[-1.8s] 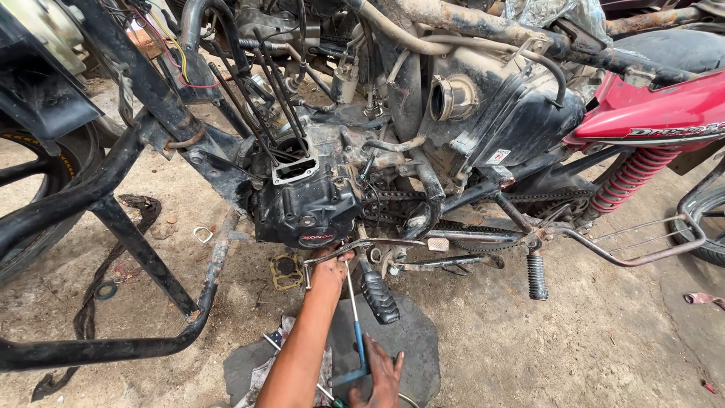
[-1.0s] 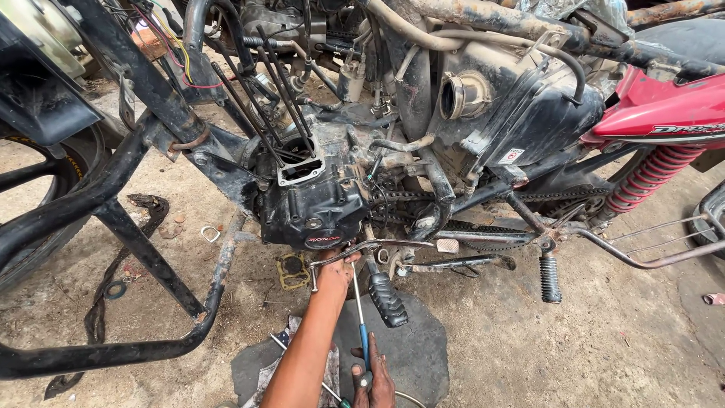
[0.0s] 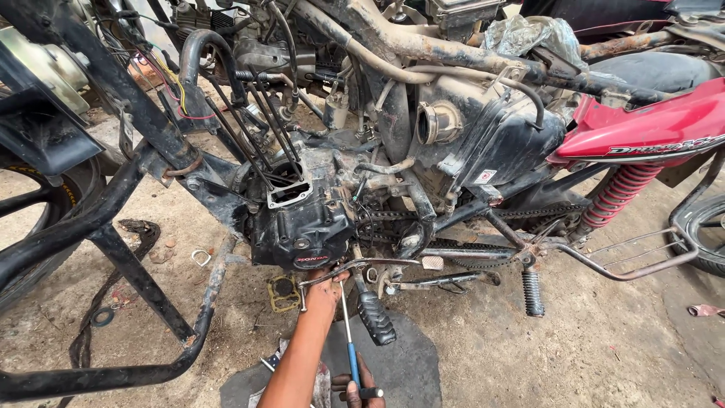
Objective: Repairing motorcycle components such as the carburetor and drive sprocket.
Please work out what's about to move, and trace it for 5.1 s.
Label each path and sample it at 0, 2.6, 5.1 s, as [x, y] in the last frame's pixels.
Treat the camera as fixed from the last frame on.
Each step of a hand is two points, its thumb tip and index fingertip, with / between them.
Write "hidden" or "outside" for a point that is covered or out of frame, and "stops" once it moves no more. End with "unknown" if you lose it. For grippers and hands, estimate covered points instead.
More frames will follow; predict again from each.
blue-handled T-wrench: [350, 345] [384, 326] [377, 324]
right hand: [352, 376]/[360, 353] [376, 369]/[349, 356] [351, 387]/[357, 361]

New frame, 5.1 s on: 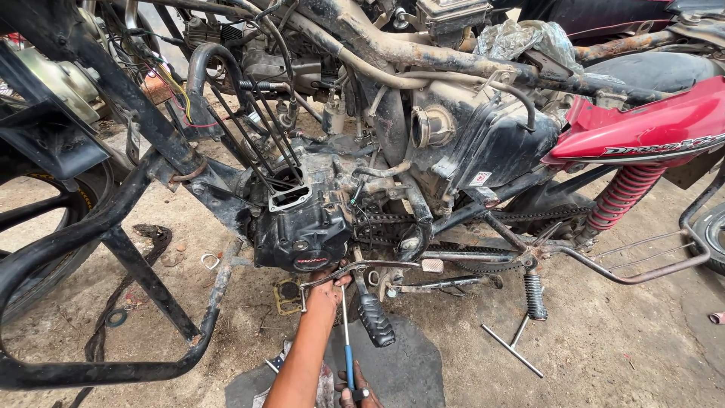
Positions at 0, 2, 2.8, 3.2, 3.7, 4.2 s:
blue-handled T-wrench: [348, 346] outside stops
dirty white and navy polka-dot rag: [297, 388] [281, 405] [367, 388] [387, 361] [406, 379] [380, 378]
left hand: [336, 260]/[334, 260] [299, 385]/[298, 378] [376, 390]/[377, 390] [382, 389]/[388, 365] [383, 397]/[394, 371] [374, 395]/[369, 374]

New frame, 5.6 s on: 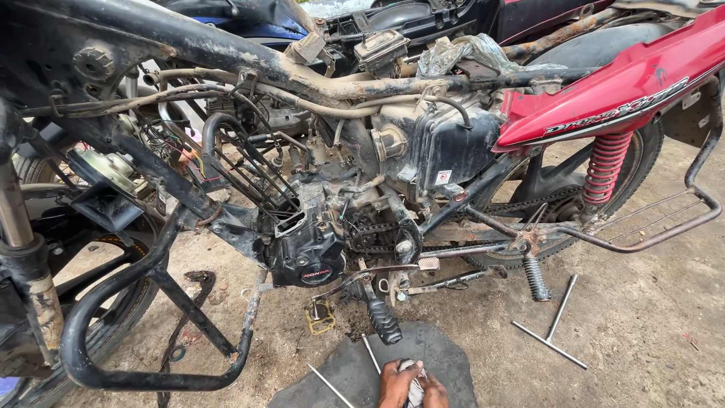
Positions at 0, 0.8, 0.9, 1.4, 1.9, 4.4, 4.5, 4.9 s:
blue-handled T-wrench: [375, 363] [375, 363] [375, 363] [375, 363] [375, 363] hidden outside [497, 392]
dirty white and navy polka-dot rag: [413, 383] [400, 370] [410, 367] [409, 390] [403, 379] [335, 401] [340, 387] [340, 387]
left hand: [419, 363]/[412, 365] [383, 351]/[393, 362] [386, 358]/[394, 367] [399, 360]/[399, 379] [399, 361]/[405, 366] [365, 366]/[362, 373] [380, 365]/[376, 369] [454, 346]/[442, 337]
right hand: [418, 391]/[420, 382] [394, 378]/[395, 356] [403, 373]/[405, 346] [410, 372]/[416, 373] [407, 374]/[412, 361] unknown

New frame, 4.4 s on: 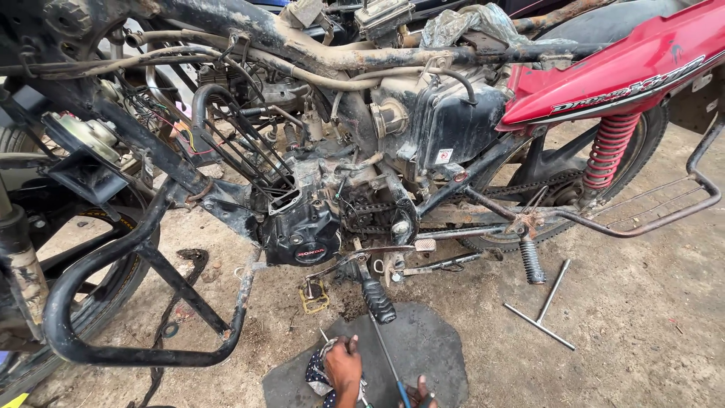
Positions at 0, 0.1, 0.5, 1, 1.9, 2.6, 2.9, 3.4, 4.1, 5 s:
blue-handled T-wrench: hidden [400, 371] [469, 341] [431, 306] [408, 282] [411, 280] [406, 271] [399, 270] [401, 274] [419, 284]
left hand: [355, 338]/[352, 345] [369, 337]/[365, 342] [442, 320]/[430, 311] [396, 256]/[390, 249] [398, 255]/[387, 240] [403, 257]/[391, 242] [405, 255]/[397, 247] [474, 318]/[448, 290] [454, 318]/[455, 309] [386, 267]/[393, 286]

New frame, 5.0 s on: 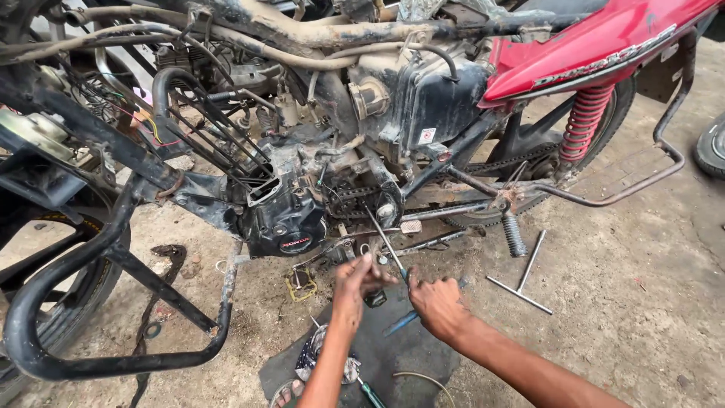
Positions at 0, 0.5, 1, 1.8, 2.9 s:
left hand: [367, 255]/[375, 275] [405, 273]/[406, 272] [399, 277]/[401, 257] [403, 262]/[407, 250] [400, 244]/[399, 241]
right hand: [423, 299]/[418, 269] [434, 308]/[463, 287] [394, 318]/[391, 305] [403, 329]/[417, 309] [402, 342]/[425, 312]

